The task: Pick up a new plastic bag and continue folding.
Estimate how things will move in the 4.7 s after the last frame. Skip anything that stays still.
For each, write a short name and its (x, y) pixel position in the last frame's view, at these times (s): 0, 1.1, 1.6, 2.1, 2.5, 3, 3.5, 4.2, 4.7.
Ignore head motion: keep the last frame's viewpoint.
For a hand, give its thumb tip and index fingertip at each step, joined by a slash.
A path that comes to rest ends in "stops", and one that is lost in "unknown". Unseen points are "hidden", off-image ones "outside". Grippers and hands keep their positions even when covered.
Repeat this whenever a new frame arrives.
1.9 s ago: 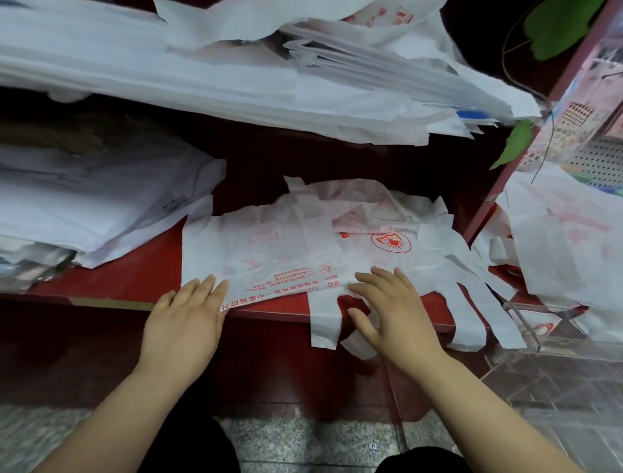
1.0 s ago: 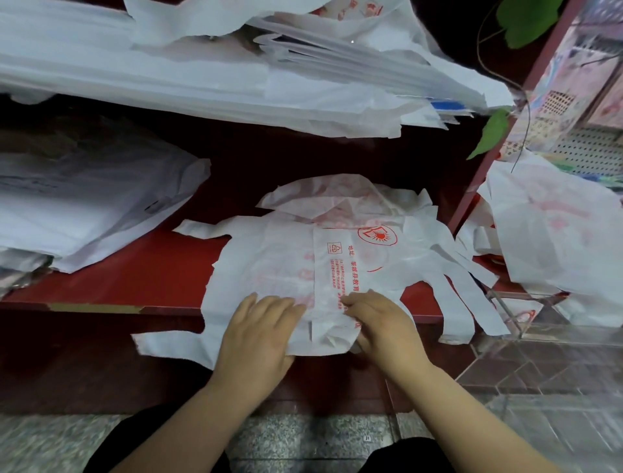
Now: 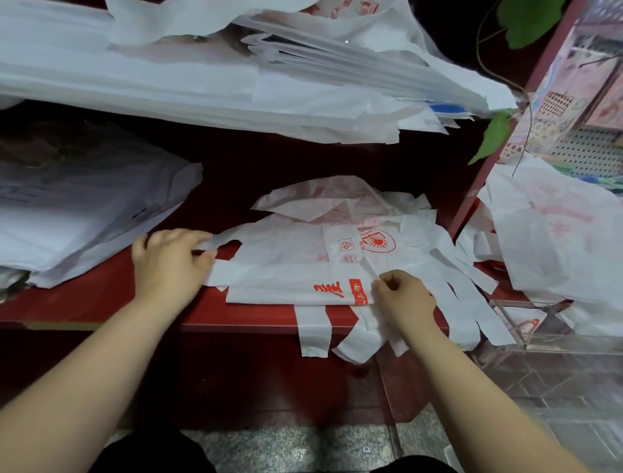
white plastic bag with red print: (295, 263) (295, 268) (286, 267) (285, 261) (287, 264) (281, 273) (280, 279) (260, 278) (260, 281)
left hand: (207, 248)/(207, 238) (282, 280)/(271, 252) (350, 286)/(348, 255) (347, 284)/(343, 285) (355, 291)/(354, 262) (323, 315)/(314, 313) (324, 332)/(299, 299) (322, 318)/(319, 320) (319, 327)/(322, 319)
right hand: (378, 276)/(374, 283) (362, 291)/(349, 276) (366, 282)/(353, 272) (353, 260)/(359, 265) (360, 249)/(362, 255) (356, 288)/(352, 282) (357, 299)/(346, 294) (360, 290)/(348, 287) (328, 304)/(334, 304)

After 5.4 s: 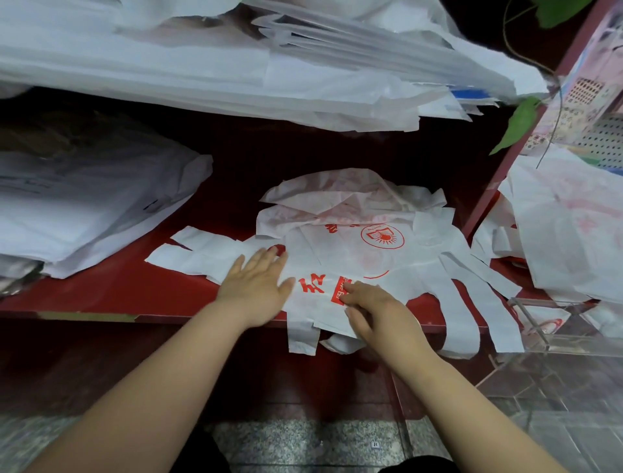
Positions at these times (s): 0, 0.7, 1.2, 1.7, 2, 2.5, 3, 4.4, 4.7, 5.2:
white plastic bag with red print: (287, 278) (285, 284) (297, 283) (312, 290) (318, 309) (317, 302) (331, 267) (332, 271) (327, 293) (324, 294)
left hand: (291, 271)/(287, 241) (284, 265)/(287, 240) (291, 264)/(288, 259) (279, 279)/(308, 267) (282, 325)/(306, 314) (300, 325)/(312, 314) (308, 267)/(326, 256) (322, 307)/(323, 300) (302, 324)/(312, 313) (317, 317)/(323, 295)
right hand: (348, 317)/(340, 308) (355, 292)/(353, 268) (383, 228)/(384, 230) (349, 227)/(344, 211) (344, 354)/(325, 318) (327, 334)/(320, 319) (345, 273)/(350, 260) (340, 307)/(334, 311) (349, 316)/(339, 315) (349, 310)/(350, 315)

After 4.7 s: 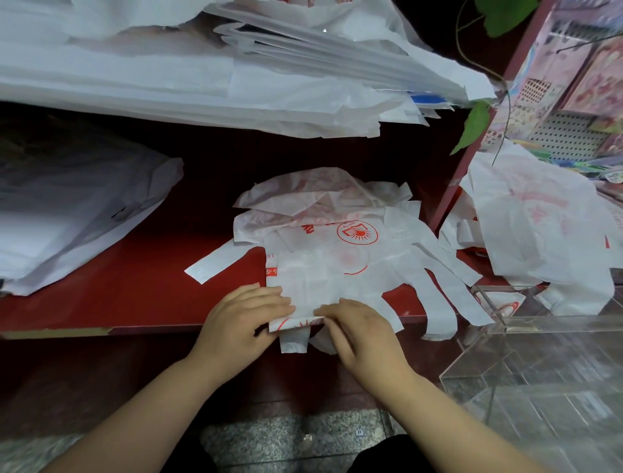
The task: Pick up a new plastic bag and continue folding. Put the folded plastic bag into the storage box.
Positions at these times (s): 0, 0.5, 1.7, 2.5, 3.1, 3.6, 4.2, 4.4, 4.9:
white plastic bag with red print: (304, 293) (300, 294) (306, 291) (306, 296) (305, 255) (456, 280) (527, 292) (538, 300) (527, 298)
left hand: (281, 324)/(290, 312) (294, 317)/(300, 295) (297, 279)/(307, 253) (301, 321)/(295, 290) (281, 254)/(294, 249) (441, 277)/(453, 278) (514, 287)/(505, 278) (522, 289)/(525, 289) (508, 294)/(514, 283)
right hand: (325, 314)/(316, 313) (325, 308)/(327, 313) (332, 295)/(328, 281) (305, 316)/(303, 275) (328, 255)/(313, 248) (448, 286)/(457, 281) (563, 301)/(560, 277) (541, 297)/(538, 263) (545, 295)/(533, 292)

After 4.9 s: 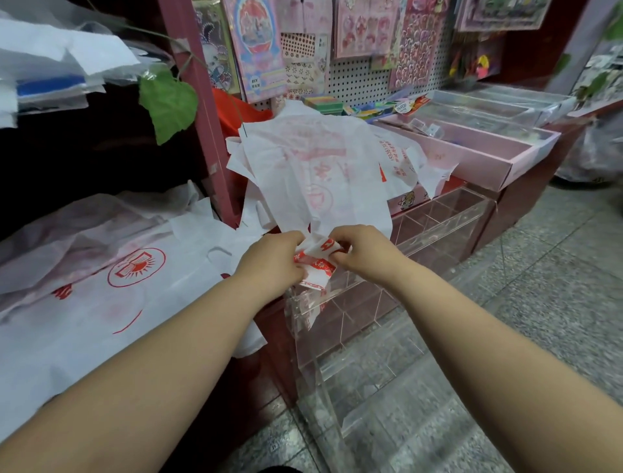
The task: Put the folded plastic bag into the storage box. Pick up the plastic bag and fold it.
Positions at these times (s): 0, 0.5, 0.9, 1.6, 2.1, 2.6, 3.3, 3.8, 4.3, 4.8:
white plastic bag with red print: (316, 263) (318, 257) (314, 269) (316, 272) (315, 291) (310, 287) (313, 281) stops
white plastic bag with red print: (73, 234) (73, 234) (73, 234) (73, 234) (73, 234) (73, 234) (73, 234) (68, 251) outside (9, 365)
left hand: (301, 266)/(300, 253) (315, 261)/(312, 242) (305, 264)/(302, 255) (300, 265)/(283, 269) (308, 269)/(300, 274) (219, 308)/(231, 299) outside/(34, 414) outside/(0, 434) outside outside
right hand: (334, 252)/(327, 253) (338, 255)/(327, 255) (331, 258)/(321, 262) (329, 252)/(316, 234) (325, 261)/(318, 263) (320, 257)/(317, 251) (64, 341)/(75, 300) (50, 254)/(56, 232) (9, 283)/outside outside

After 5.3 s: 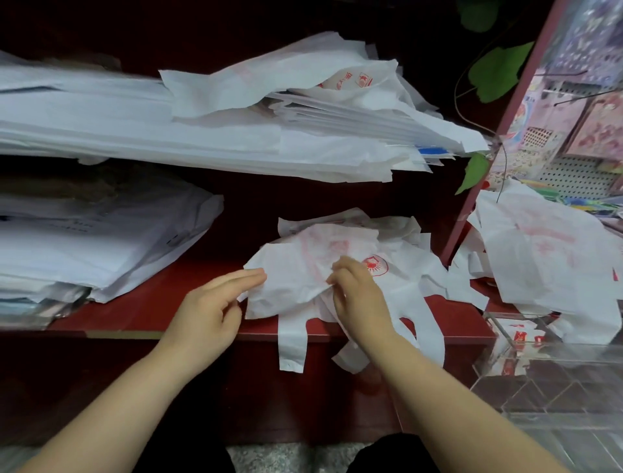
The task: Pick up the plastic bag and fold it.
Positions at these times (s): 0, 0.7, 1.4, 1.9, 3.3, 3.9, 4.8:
white plastic bag with red print: (311, 265) (309, 268) (329, 263) (317, 280) (296, 281) (296, 273) (292, 266)
left hand: (227, 299)/(260, 269) (293, 281)/(281, 279) (239, 254)/(246, 253) (262, 328)/(257, 338) (293, 329)/(305, 287) (284, 337)/(292, 290) (304, 301)/(301, 274)
right hand: (336, 284)/(329, 285) (324, 288)/(319, 277) (395, 270)/(379, 264) (400, 330)/(388, 304) (371, 258)/(365, 269) (365, 236)/(362, 217) (340, 273)/(335, 260)

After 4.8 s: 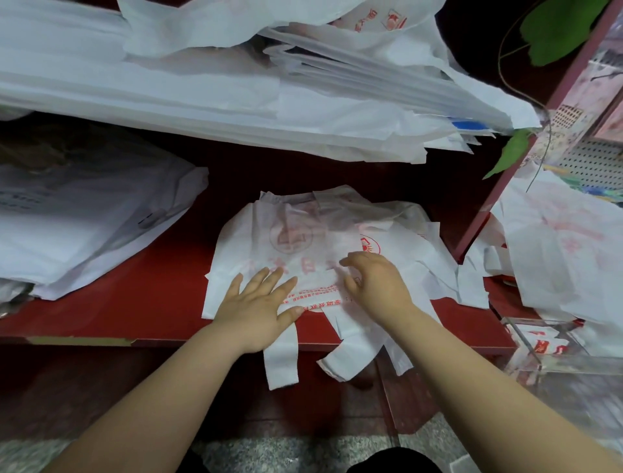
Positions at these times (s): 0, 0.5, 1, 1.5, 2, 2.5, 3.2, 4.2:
white plastic bag with red print: (287, 256) (293, 254) (293, 255) (288, 253) (282, 266) (257, 267) (298, 295) (301, 276)
left hand: (301, 301)/(297, 267) (303, 303)/(290, 254) (263, 313)/(261, 266) (262, 303)/(258, 266) (239, 343)/(246, 320) (278, 329)/(278, 329) (239, 368)/(259, 330) (361, 319)/(359, 280)
right hand: (343, 268)/(338, 252) (359, 263)/(360, 248) (361, 273)/(363, 262) (326, 303)/(326, 276) (362, 283)/(349, 278) (301, 330)/(287, 310) (368, 352)/(367, 343) (386, 303)/(388, 289)

